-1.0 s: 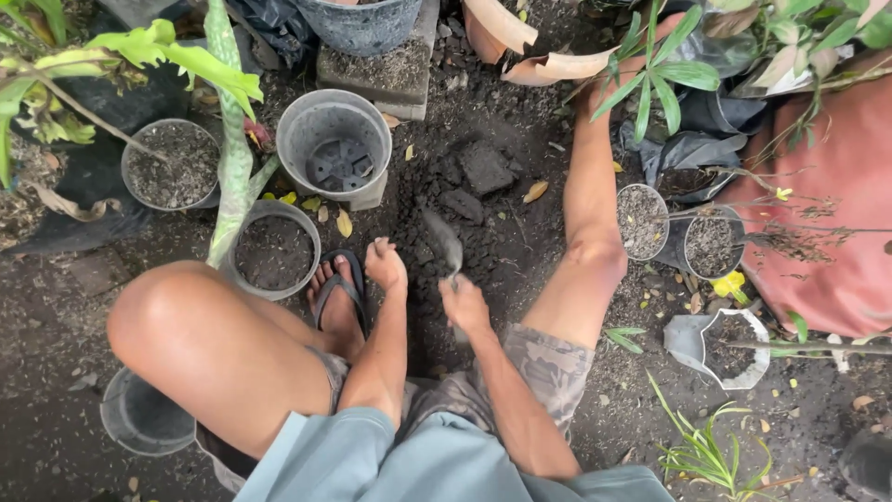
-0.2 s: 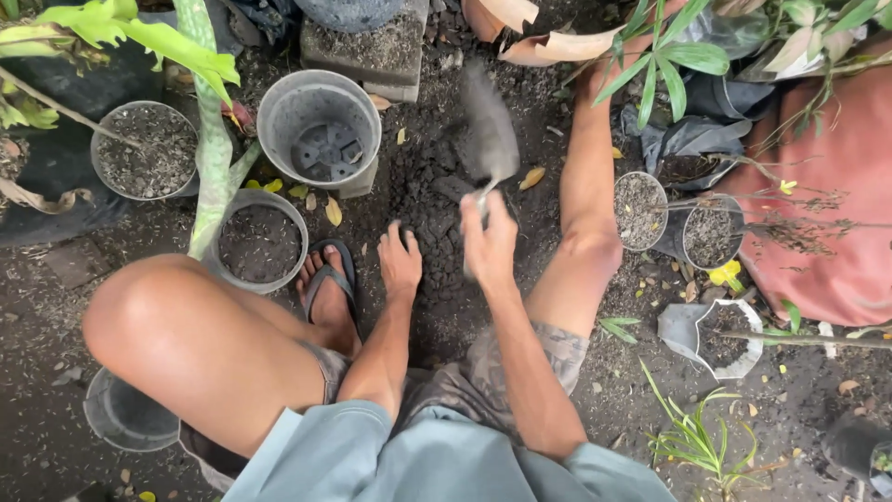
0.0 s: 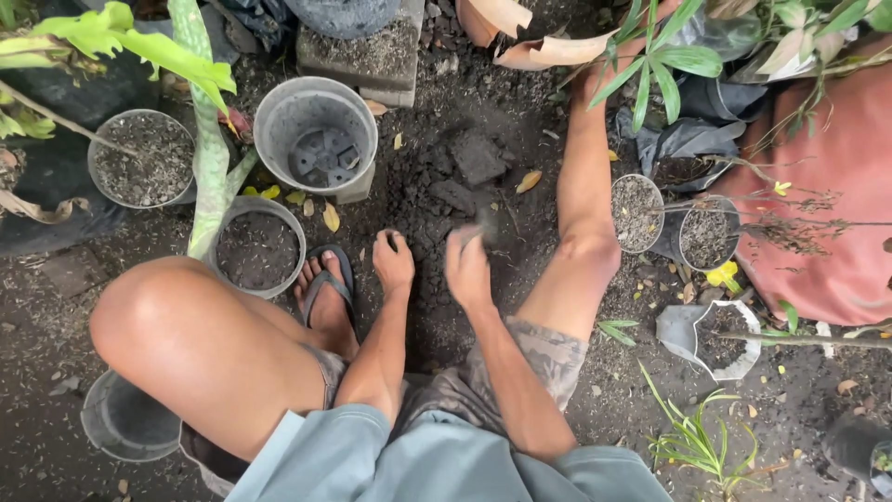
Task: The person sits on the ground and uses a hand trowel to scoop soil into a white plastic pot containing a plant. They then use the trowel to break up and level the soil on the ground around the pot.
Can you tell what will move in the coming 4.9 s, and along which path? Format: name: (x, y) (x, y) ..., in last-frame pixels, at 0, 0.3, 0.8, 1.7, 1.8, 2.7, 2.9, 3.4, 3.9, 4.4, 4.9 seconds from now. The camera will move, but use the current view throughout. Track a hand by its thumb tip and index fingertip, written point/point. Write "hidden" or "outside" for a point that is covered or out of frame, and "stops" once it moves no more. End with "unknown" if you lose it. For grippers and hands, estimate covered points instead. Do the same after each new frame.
metal hand trowel: (481, 231) (468, 194) (471, 229) (477, 233) (482, 227) (466, 182) (440, 223) (493, 224) (469, 229) (467, 201) (454, 229)
small dark soil clod: (453, 197) (453, 197) (453, 197) (453, 197) (453, 197) (453, 197) (453, 197) (446, 159) (447, 229) (437, 235) (428, 236)
left hand: (394, 234)/(392, 229) (407, 231)/(395, 227) (413, 210)/(397, 215) (435, 187)/(415, 182) (436, 200)/(416, 190) (362, 217)/(377, 218) (375, 217)/(381, 217) (424, 184)/(424, 168) (423, 222)/(414, 223) (409, 247)/(406, 242) (412, 243)/(407, 242)
right hand: (457, 244)/(460, 245) (461, 235)/(471, 244) (462, 268)/(469, 272) (471, 263)/(477, 261) (476, 256)/(480, 257) (449, 224)/(452, 223) (435, 254)/(438, 261) (480, 253)/(472, 263) (459, 256)/(455, 267) (451, 243)/(454, 248) (444, 264)/(450, 278)

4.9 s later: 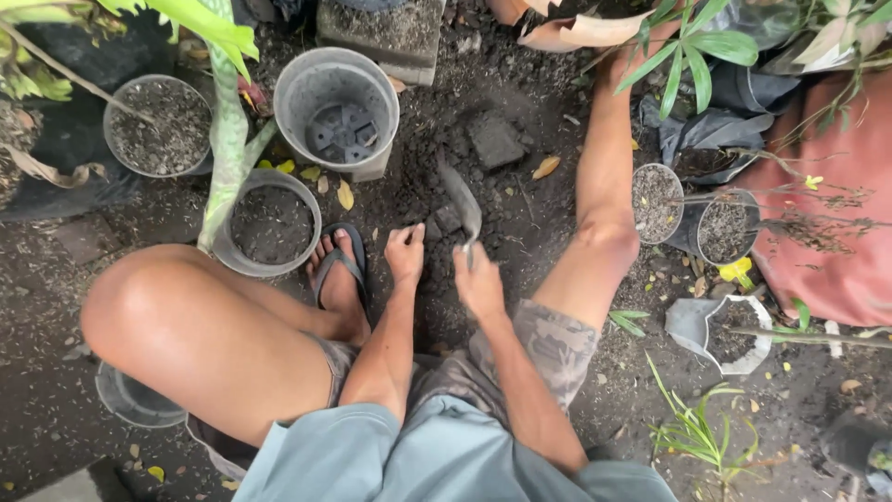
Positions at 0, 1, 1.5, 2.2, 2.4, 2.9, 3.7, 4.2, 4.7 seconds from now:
metal hand trowel: (468, 216) (469, 242) (497, 215) (498, 248) (480, 244) (473, 231) (498, 232) stops
left hand: (423, 229)/(417, 228) (430, 231)/(408, 217) (425, 216)/(409, 214) (422, 217)/(409, 196) (448, 231)/(435, 199) (439, 200)/(422, 200) (413, 169)/(409, 193) (421, 178)/(403, 181) (431, 181)/(424, 160)
right hand: (456, 252)/(462, 266) (459, 260)/(461, 272) (476, 240)/(476, 248) (480, 266)/(476, 275) (468, 266)/(463, 276) (463, 257)/(456, 269) (477, 251)/(471, 260) stops

